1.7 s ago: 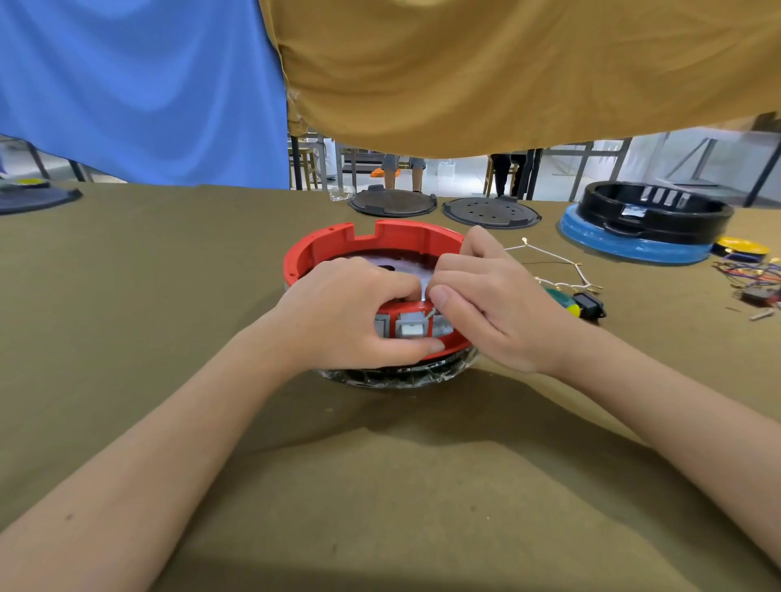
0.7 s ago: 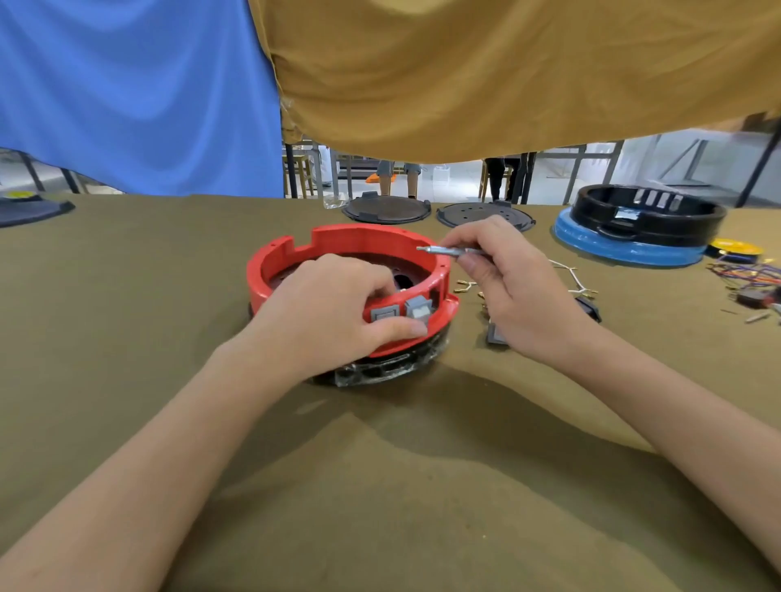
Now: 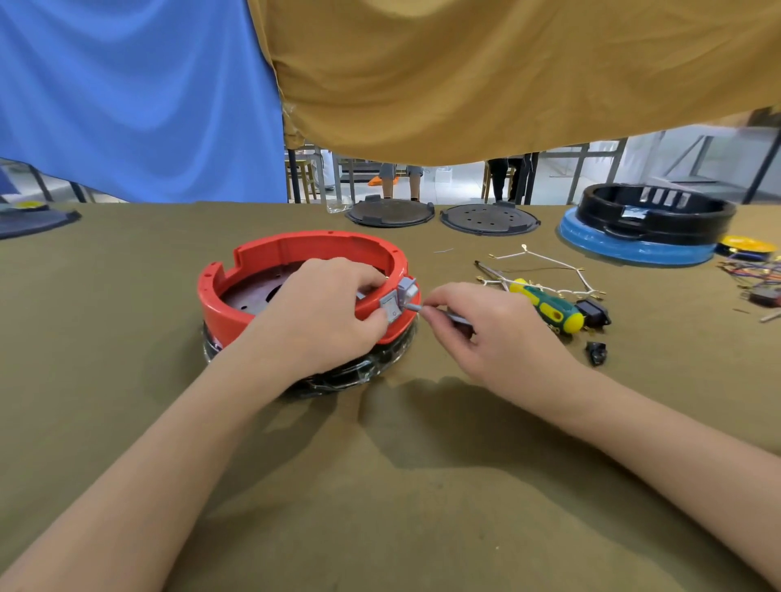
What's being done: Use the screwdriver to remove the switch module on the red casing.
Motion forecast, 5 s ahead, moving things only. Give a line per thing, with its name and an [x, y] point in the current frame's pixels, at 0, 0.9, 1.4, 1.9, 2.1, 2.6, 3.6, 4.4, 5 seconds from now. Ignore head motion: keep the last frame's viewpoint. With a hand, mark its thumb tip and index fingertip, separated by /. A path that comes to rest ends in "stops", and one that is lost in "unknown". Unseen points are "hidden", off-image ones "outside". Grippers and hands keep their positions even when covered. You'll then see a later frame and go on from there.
red round casing with black base: [307, 308] [302, 312] [300, 313] [312, 316] [315, 319] [316, 321] [320, 325] stops
thin silver screwdriver: [442, 314] [437, 318] [434, 314] [432, 311] [432, 311] [462, 307] [442, 321] [460, 313] [464, 312]
gray switch module: [408, 289] [406, 290] [406, 285] [418, 280] [422, 281] [425, 284] [428, 284] stops
gray switch module: [390, 305] [393, 304] [394, 304] [411, 299] [414, 301] [417, 303] [421, 304] stops
left hand: [397, 298]/[392, 298] [399, 295]/[386, 298] [394, 295]/[386, 305] [410, 318]/[423, 296] [412, 321]/[434, 302] [403, 325]/[432, 296] [415, 320]/[444, 296] [409, 329]/[430, 295] [410, 334]/[434, 299]
right hand: [426, 309]/[427, 309] [420, 307]/[437, 318] [449, 329]/[420, 315] [429, 316]/[431, 317] [433, 314]/[434, 317] [447, 308]/[446, 310] [433, 310]/[437, 317] [443, 310]/[445, 315] [448, 315]/[451, 313]

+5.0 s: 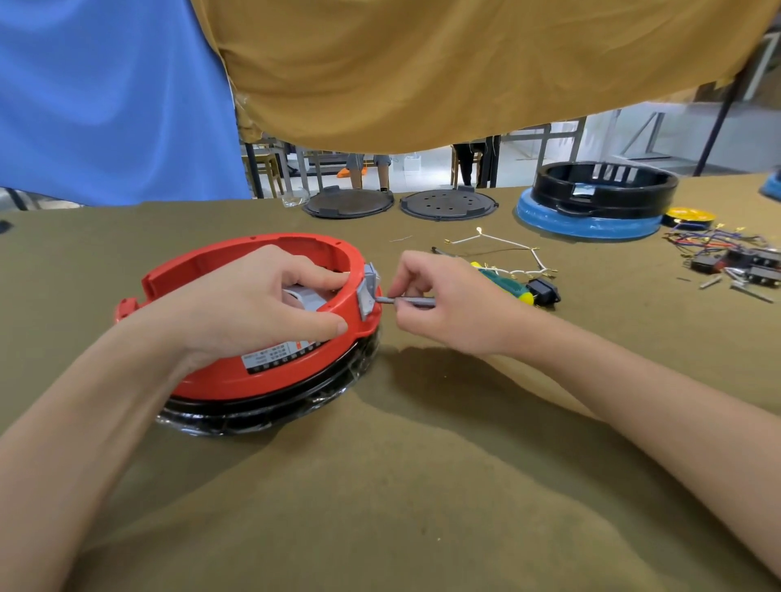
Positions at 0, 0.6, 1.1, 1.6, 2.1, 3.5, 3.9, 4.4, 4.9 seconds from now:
red round casing with black base: [254, 330] [251, 329] [258, 329] [254, 328] [288, 333] [245, 330] stops
thin silver screwdriver: [411, 300] [385, 310] [390, 292] [387, 308] [408, 257] [377, 301] [384, 302] [378, 305] [396, 306]
gray switch module: [371, 277] [368, 275] [376, 277] [371, 275] [405, 294] [362, 274] stops
gray switch module: [365, 298] [363, 295] [370, 297] [367, 296] [395, 318] [359, 295] stops
left hand: [352, 327]/[376, 289] [355, 323]/[383, 288] [361, 328]/[393, 287] [355, 326]/[389, 290] [371, 366]/[409, 303] [350, 328]/[386, 289] [346, 332]/[381, 291] [354, 334]/[383, 285] [348, 329]/[384, 285]
right hand: [396, 305]/[399, 302] [380, 300]/[384, 302] [395, 298]/[390, 295] [382, 305]/[384, 304] [412, 254]/[409, 257] [378, 299]/[377, 295] [385, 308]/[363, 284] [379, 300]/[362, 282] [381, 297]/[377, 321]

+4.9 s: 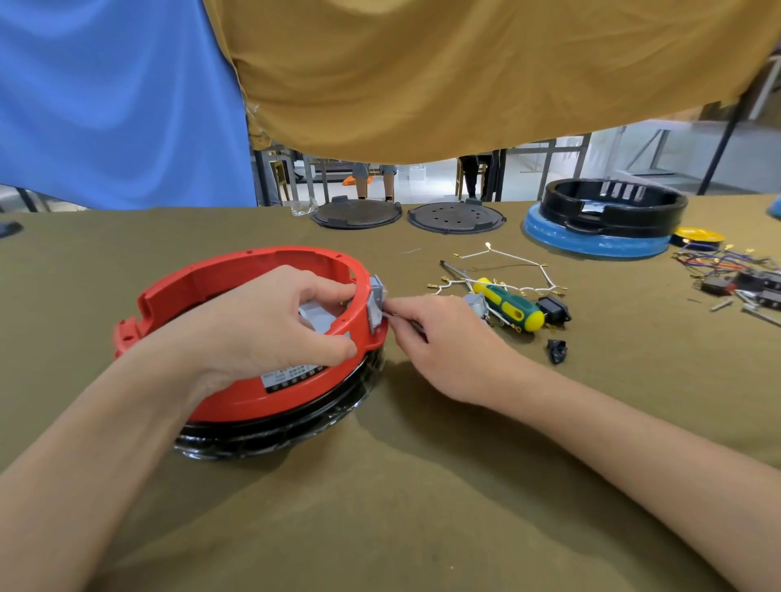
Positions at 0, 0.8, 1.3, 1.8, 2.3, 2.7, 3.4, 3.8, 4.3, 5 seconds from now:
red round casing with black base: [256, 347] [258, 348] [274, 344] [278, 341] [271, 337] [265, 336] [252, 348] stops
thin silver screwdriver: [406, 321] hidden hidden hidden [435, 315] [394, 329] [383, 323] [394, 320] stops
gray switch module: [377, 289] [379, 290] [392, 301] [394, 304] [384, 303] [378, 298] stops
gray switch module: [372, 311] [375, 314] [381, 326] [379, 331] [368, 325] [364, 321] [371, 313] stops
left hand: [360, 345]/[399, 303] [363, 343]/[400, 293] [355, 363]/[382, 300] [364, 361]/[390, 296] [358, 347]/[378, 286] [360, 335]/[381, 295] [357, 351]/[378, 336] [365, 367]/[384, 316] [356, 360]/[381, 329] [371, 349]/[397, 297]
right hand: [392, 312]/[387, 335] [392, 310]/[373, 294] [389, 322]/[387, 301] [387, 316]/[402, 306] [412, 319]/[421, 316] [401, 325]/[397, 329] [371, 321]/[365, 304] [393, 321]/[367, 298] [387, 314]/[375, 307] [407, 337]/[397, 344]

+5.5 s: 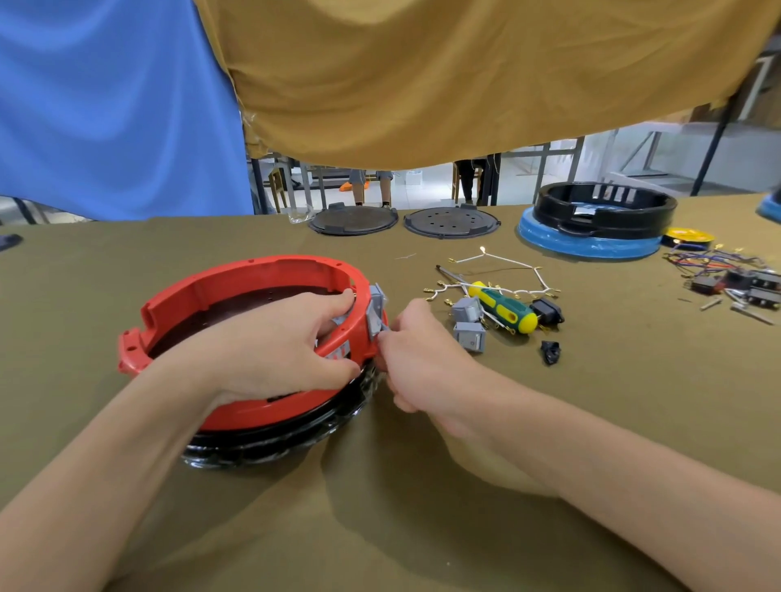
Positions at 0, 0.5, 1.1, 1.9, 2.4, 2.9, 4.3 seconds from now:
thin silver screwdriver: [384, 327] [401, 321] [378, 329] [379, 326] [381, 324] [386, 319] [450, 305]
gray switch module: [377, 299] [374, 298] [369, 296] [372, 296] [373, 296] [372, 295] [400, 318]
left hand: [362, 364]/[362, 337] [364, 358]/[373, 305] [354, 361]/[340, 327] [360, 360]/[348, 329] [360, 363]/[347, 333] [361, 366]/[356, 341] [356, 369]/[376, 334]
right hand: [388, 340]/[387, 334] [409, 322]/[408, 325] [380, 336]/[383, 337] [384, 332]/[385, 326] [386, 323]/[388, 326] [395, 317]/[394, 318] [443, 303]/[430, 307]

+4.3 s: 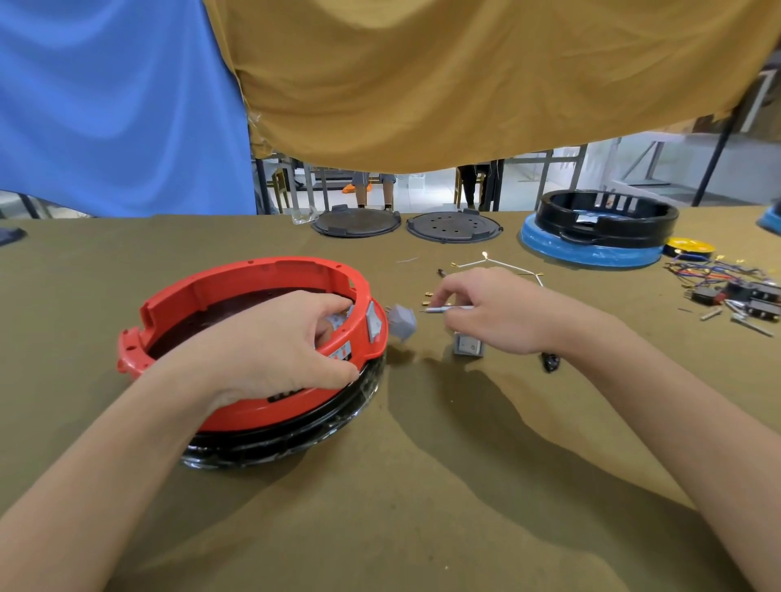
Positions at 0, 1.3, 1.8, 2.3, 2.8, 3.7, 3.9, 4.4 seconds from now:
red round casing with black base: [257, 356] [291, 320] [302, 322] [308, 323] [312, 322] stops
thin silver screwdriver: [451, 309] [422, 307] [426, 300] [428, 301] [425, 296] [401, 304] [400, 284] [398, 274]
gray switch module: [402, 321] [425, 330] stops
gray switch module: [372, 321] [351, 330] [361, 334] stops
left hand: [357, 370]/[378, 336] [324, 351]/[366, 313] [359, 341]/[364, 323] [358, 343]/[367, 325] [361, 346]/[368, 327] [360, 347]/[365, 324] stops
right hand: [445, 306]/[432, 311] [399, 304]/[395, 305] [412, 302]/[405, 306] [409, 309]/[402, 310] [406, 301]/[402, 306] [384, 289]/[398, 302] [377, 279]/[393, 287] [360, 283]/[374, 285]

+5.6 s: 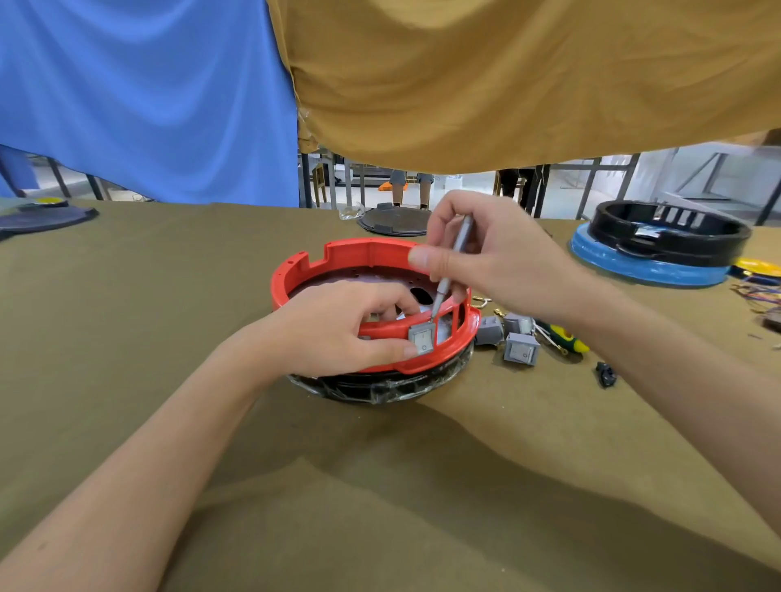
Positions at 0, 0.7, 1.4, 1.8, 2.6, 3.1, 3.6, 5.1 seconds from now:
thin silver screwdriver: [453, 260] [433, 280] [433, 283] [428, 289] [445, 291] [445, 293] [439, 310] [438, 318]
left hand: [416, 345]/[419, 318] [419, 350]/[420, 323] [417, 352]/[421, 331] [421, 354]/[423, 332] [416, 349]/[413, 334] [415, 348]/[415, 332] [415, 346]/[407, 336] [417, 347]/[402, 340]
right hand: [411, 256]/[435, 248] [416, 246]/[432, 249] [415, 248]/[425, 252] [413, 256]/[421, 256] [431, 247]/[442, 259] [439, 245]/[447, 253] [432, 250]/[440, 260] [445, 252]/[447, 259]

